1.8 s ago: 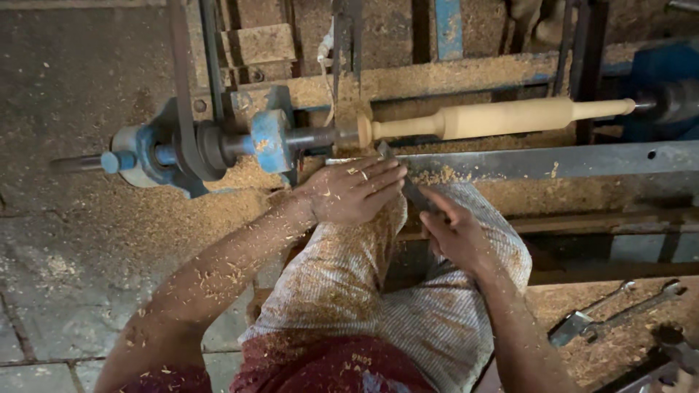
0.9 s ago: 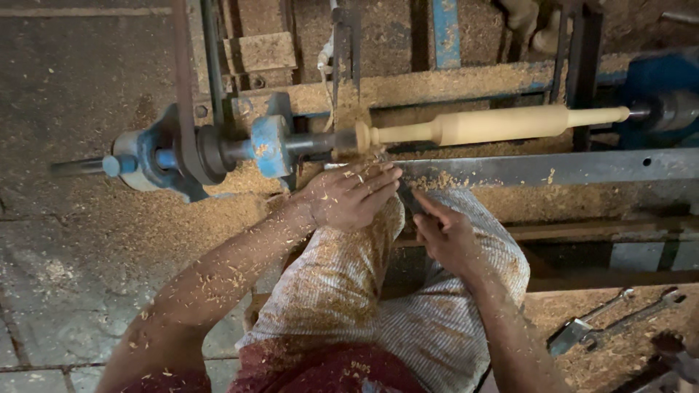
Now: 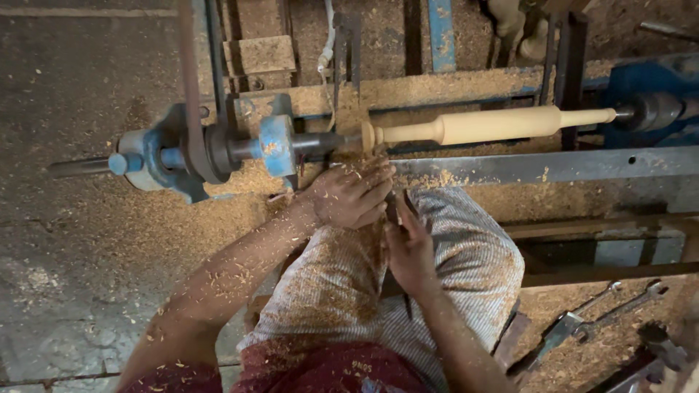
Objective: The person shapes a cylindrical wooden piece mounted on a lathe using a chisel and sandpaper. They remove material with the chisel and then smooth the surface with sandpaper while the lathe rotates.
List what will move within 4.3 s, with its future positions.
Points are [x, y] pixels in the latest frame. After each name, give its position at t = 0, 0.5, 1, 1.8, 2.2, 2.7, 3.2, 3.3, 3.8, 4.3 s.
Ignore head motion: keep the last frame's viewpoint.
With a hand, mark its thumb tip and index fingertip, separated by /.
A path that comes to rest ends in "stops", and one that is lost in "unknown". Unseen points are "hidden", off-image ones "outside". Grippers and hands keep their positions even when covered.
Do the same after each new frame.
flat steel chisel: [394, 218] [379, 226] [419, 198] [403, 206] [388, 220] [411, 202] [420, 196] [420, 196] [410, 201] [389, 218]
left hand: [383, 205]/[388, 180] [383, 204]/[386, 181] [391, 206]/[411, 172] [394, 198]/[400, 173] [393, 193]/[395, 175] [393, 206]/[403, 174] [388, 206]/[405, 169] [387, 205]/[405, 169] [393, 204]/[400, 173] [387, 198]/[390, 178]
right hand: [389, 228]/[399, 196] [367, 230]/[375, 206] [427, 205]/[417, 192] [399, 215]/[394, 204] [381, 220]/[380, 203] [416, 214]/[406, 201] [424, 205]/[414, 202] [425, 205]/[414, 202] [415, 213]/[406, 200] [381, 223]/[377, 208]

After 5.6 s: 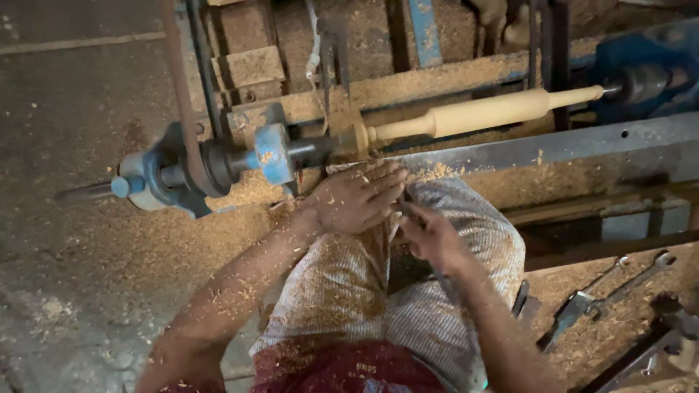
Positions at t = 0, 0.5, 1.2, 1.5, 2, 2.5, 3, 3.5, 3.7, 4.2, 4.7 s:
flat steel chisel: [411, 207] [423, 184] [413, 196] [402, 200] [395, 221] [406, 234] [412, 213] [408, 217] [412, 209] [422, 224] [498, 238]
left hand: [393, 207]/[404, 176] [393, 209]/[411, 171] [389, 208]/[402, 173] [393, 203]/[400, 174] [391, 202]/[394, 175] [395, 214]/[411, 181] [398, 206]/[410, 169] [399, 205]/[407, 172] [398, 212]/[410, 178] [397, 213]/[406, 202] [436, 271]/[433, 249]
right hand: [405, 217]/[397, 209] [425, 196]/[421, 183] [415, 205]/[413, 189] [401, 215]/[400, 203] [383, 223]/[386, 210] [406, 214]/[393, 215] [410, 211]/[409, 183] [405, 213]/[404, 189] [403, 216]/[406, 189] [420, 232]/[420, 214] [480, 261]/[458, 259]

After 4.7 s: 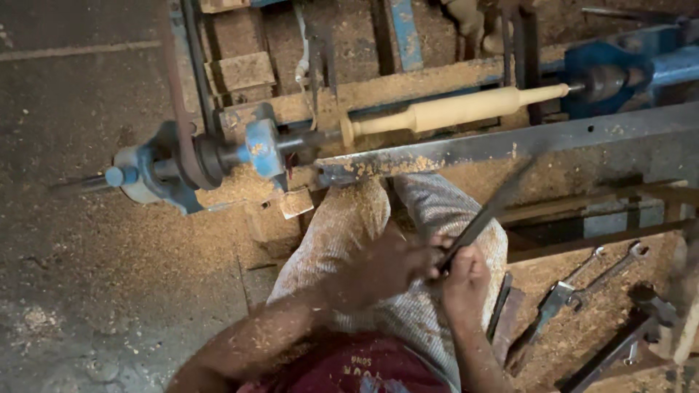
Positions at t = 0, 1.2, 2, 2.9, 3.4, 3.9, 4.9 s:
flat steel chisel: [481, 222] [522, 309] [541, 330] stops
reddish sandpaper strip: [507, 323] [507, 323] [553, 294] [432, 209] [379, 179] [361, 183] [358, 192]
left hand: [423, 254]/[420, 234] [396, 128]/[393, 119] [371, 201]/[363, 167] [366, 203]/[363, 168] [362, 133]/[359, 135] [354, 120]/[355, 98] [368, 117]/[371, 99]
right hand: [464, 246]/[445, 246] [503, 336]/[508, 336] [530, 305]/[536, 311] [434, 221]/[438, 216] [371, 164]/[373, 162] [355, 128]/[360, 132] [365, 128]/[369, 139]

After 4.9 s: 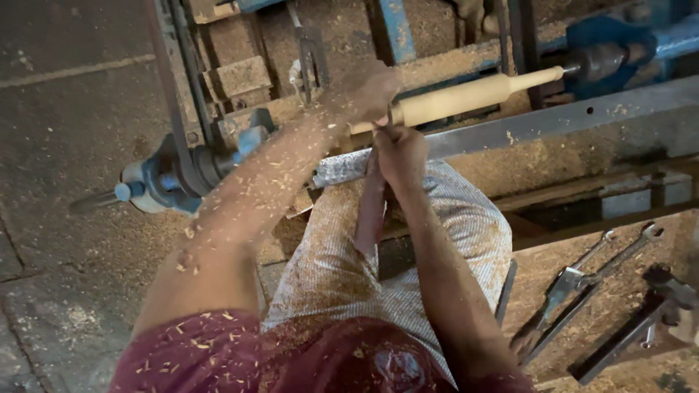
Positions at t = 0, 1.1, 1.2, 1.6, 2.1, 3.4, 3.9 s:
left hand: [378, 118]/[380, 101] [383, 108]/[382, 98] [392, 102]/[390, 95] [397, 100]/[397, 94] [400, 108]/[400, 93] [385, 102]/[391, 94] [402, 108]/[403, 90]
right hand: [376, 129]/[380, 140] [382, 126]/[383, 137] [386, 124]/[386, 139] [392, 121]/[392, 129] [395, 118]/[393, 133] [385, 127]/[387, 140] [398, 121]/[402, 135]

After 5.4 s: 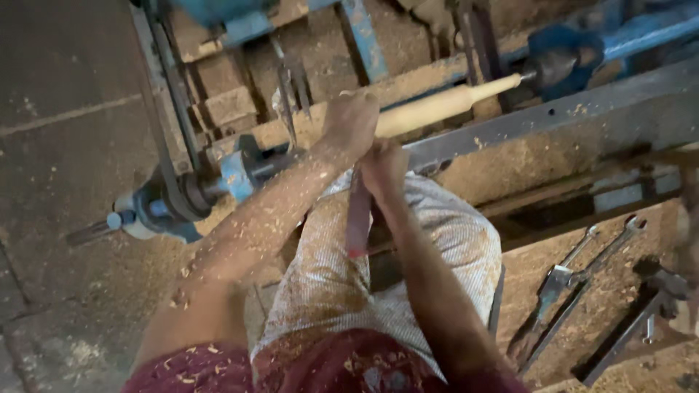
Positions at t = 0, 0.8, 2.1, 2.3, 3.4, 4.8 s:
left hand: [368, 120]/[369, 109] [367, 121]/[369, 108] [364, 109]/[367, 96] [359, 113]/[366, 101] [369, 116]/[369, 110] [345, 136]/[345, 119]
right hand: [362, 141]/[364, 150] [370, 139]/[371, 151] [359, 137]/[364, 149] [356, 140]/[362, 151] [359, 144]/[366, 158] [344, 145]/[356, 161]

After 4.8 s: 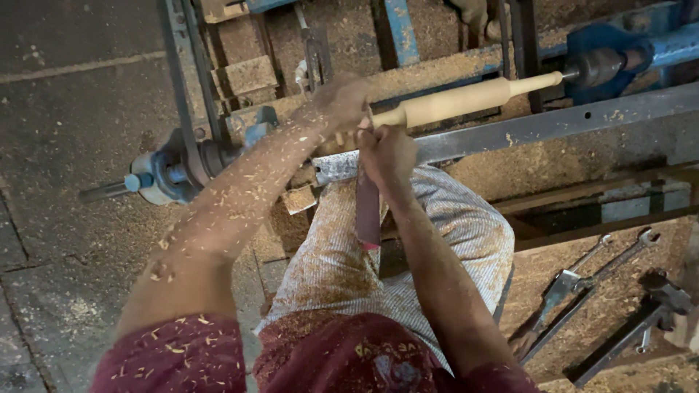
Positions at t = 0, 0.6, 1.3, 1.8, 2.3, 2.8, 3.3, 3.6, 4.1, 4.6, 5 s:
reddish sandpaper strip: [368, 191] [363, 189] [415, 229] [404, 191] [402, 181] [406, 179] [432, 173] [459, 167] [399, 182] [385, 229] [413, 198]
left hand: [367, 117]/[369, 99] [375, 112]/[373, 95] [383, 111]/[368, 119] [412, 74]/[398, 92] [402, 96]/[397, 100] [412, 107]/[395, 104] [445, 103]/[429, 94] [489, 93]/[467, 77] [396, 100]/[377, 104] [385, 112]/[375, 108] [382, 108]/[373, 104]
right hand: [364, 126]/[374, 144] [367, 124]/[375, 136] [425, 181]/[413, 176] [419, 121]/[408, 118] [408, 115]/[398, 114] [407, 118]/[397, 118] [443, 105]/[431, 103] [483, 93]/[470, 89] [403, 121]/[393, 123] [383, 211]/[381, 210] [411, 173]/[408, 182]

